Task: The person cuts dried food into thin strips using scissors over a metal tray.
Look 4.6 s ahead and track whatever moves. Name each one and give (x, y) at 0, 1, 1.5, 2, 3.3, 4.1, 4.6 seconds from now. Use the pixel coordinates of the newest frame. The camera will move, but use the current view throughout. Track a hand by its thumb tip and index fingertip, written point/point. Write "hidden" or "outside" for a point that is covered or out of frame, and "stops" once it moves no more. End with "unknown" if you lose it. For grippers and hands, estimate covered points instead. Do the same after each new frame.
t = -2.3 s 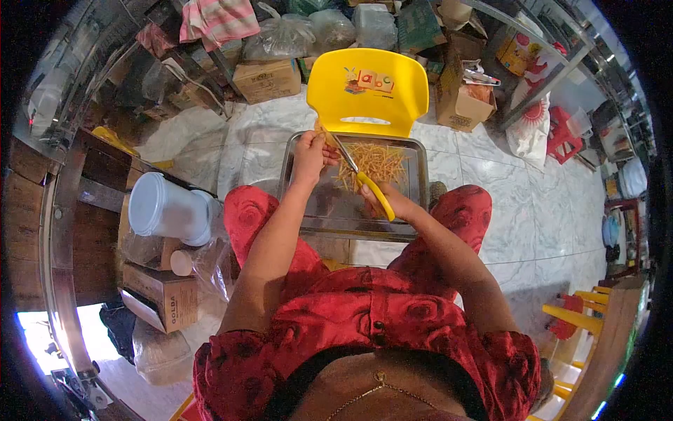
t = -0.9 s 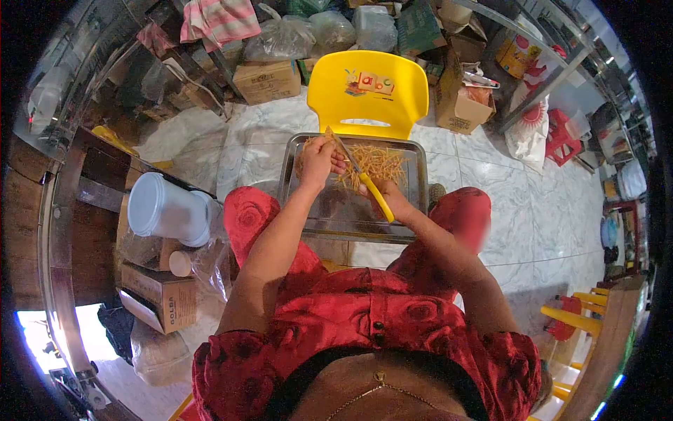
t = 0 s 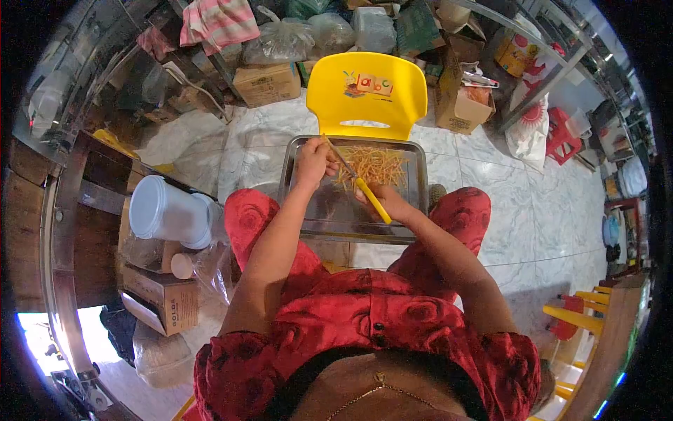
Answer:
piece of orange dried food: (325, 141) (326, 149) (327, 150) (328, 151) (326, 151) (331, 160) (332, 163)
left hand: (326, 145)/(329, 144) (329, 152)/(332, 153) (330, 154)/(332, 155) (330, 152)/(332, 154) (331, 154)/(333, 155) (335, 164)/(334, 163) (335, 166)/(332, 168)

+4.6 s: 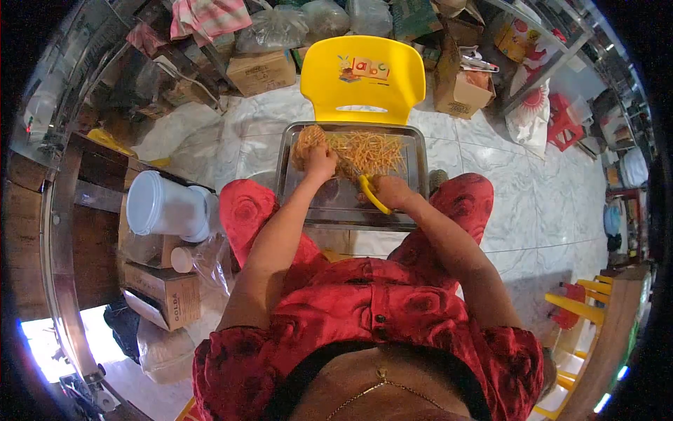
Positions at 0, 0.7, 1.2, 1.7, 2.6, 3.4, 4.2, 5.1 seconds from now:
yellow-handled scissors: (363, 182) (363, 183) (363, 184) (364, 184) (362, 166) stops
piece of orange dried food: (329, 149) (332, 154) (332, 156) (333, 156) (322, 132) (328, 130) (333, 131) (342, 137)
left hand: (332, 152)/(329, 155) (336, 159)/(330, 160) (336, 162)/(330, 161) (338, 163)/(331, 163) (328, 138)/(327, 139) (329, 134)/(331, 139) (336, 137)/(337, 141) (343, 142)/(344, 144)
right hand: (365, 193)/(378, 190) (366, 190)/(378, 191) (368, 192)/(381, 192) (367, 193)/(381, 192) (365, 179)/(376, 170) (358, 176)/(361, 178) (358, 177)/(359, 181) (360, 175)/(360, 174)

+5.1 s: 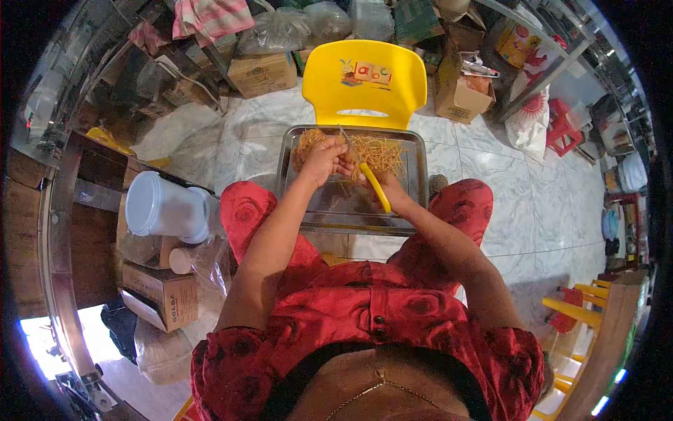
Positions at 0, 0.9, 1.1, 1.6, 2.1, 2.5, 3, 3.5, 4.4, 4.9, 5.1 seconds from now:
piece of orange dried food: (343, 141) (321, 128) (319, 127) (321, 128) (320, 129) (328, 131) (327, 132) (335, 137) (341, 149) stops
left hand: (344, 146)/(345, 149) (322, 130)/(325, 134) (321, 129)/(323, 133) (324, 133)/(328, 134) (322, 131)/(327, 133) (329, 136)/(332, 140) (328, 135)/(332, 140) (333, 139)/(337, 142) (341, 146)/(343, 150) stops
right hand: (361, 179)/(361, 179) (361, 180)/(361, 189) (361, 181)/(364, 195) (360, 181)/(366, 196) (360, 183)/(366, 191) (359, 182)/(361, 185) (360, 180)/(365, 186) (359, 183)/(363, 188) (358, 182)/(366, 187) stops

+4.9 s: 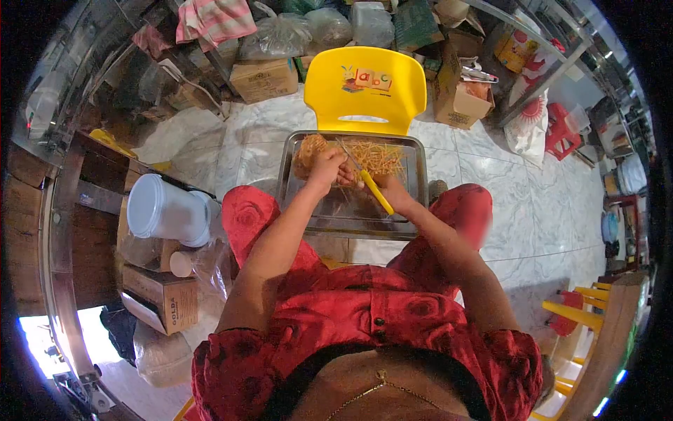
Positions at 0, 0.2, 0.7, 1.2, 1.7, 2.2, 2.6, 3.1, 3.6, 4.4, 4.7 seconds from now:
yellow-handled scissors: (365, 175) (364, 174) (362, 173) (361, 175) (362, 176) (361, 176) (360, 177) (361, 177) (360, 179) (362, 189) (362, 190)
piece of orange dried food: (345, 156) (344, 156) (327, 140) (321, 136) (319, 134) (320, 135) (318, 133) (319, 133) (320, 136) (321, 144) (321, 146)
left hand: (343, 154)/(345, 160) (343, 154)/(345, 159) (329, 144)/(333, 147) (325, 137)/(328, 140) (323, 135)/(325, 139) (323, 135)/(325, 139) (322, 134)/(324, 136) (322, 135)/(324, 137) (323, 138)/(326, 139) (326, 149)/(330, 150) (328, 152)/(331, 153)
right hand: (362, 185)/(370, 188) (361, 185)/(369, 192) (362, 183)/(361, 194) (361, 187)/(365, 193) (360, 187)/(366, 198) (360, 187)/(365, 198) (359, 189)/(369, 201) (360, 187)/(367, 201) (358, 192)/(365, 200) (356, 202)/(371, 196) (358, 205)/(372, 199)

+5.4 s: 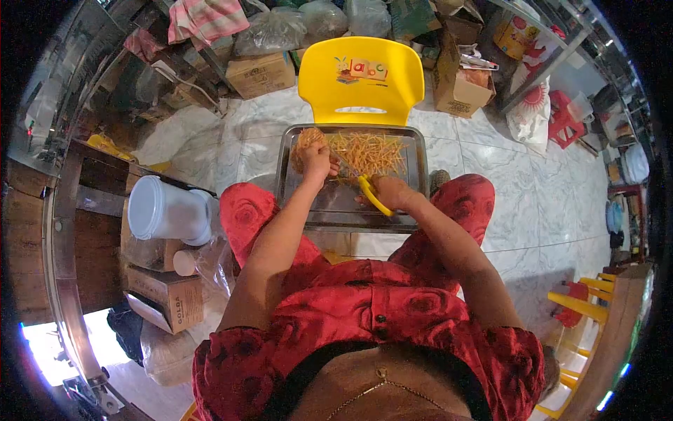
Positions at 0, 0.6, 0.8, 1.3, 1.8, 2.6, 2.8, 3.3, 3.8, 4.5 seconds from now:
yellow-handled scissors: (363, 183) (360, 163) (361, 165) stops
piece of orange dried food: (319, 144) (316, 129) (314, 129) (314, 127) (317, 129) (322, 131) (321, 131) (329, 132) (337, 141) (322, 131)
left hand: (327, 147)/(329, 146) (317, 131)/(321, 133) (316, 129)/(319, 131) (318, 128)/(322, 133) (319, 131)/(323, 134) (325, 134)/(328, 131) (325, 134)/(328, 133) (330, 136)/(334, 140) (339, 142)/(344, 145) (323, 131)/(328, 136)
right hand: (361, 198)/(375, 189) (359, 175)/(360, 177) (360, 176)/(360, 180) (356, 180)/(358, 190) (357, 179)/(359, 188) (357, 181)/(357, 185) (357, 180)/(358, 178) (358, 179)/(360, 181) (359, 176)/(360, 178) (358, 178)/(361, 186)

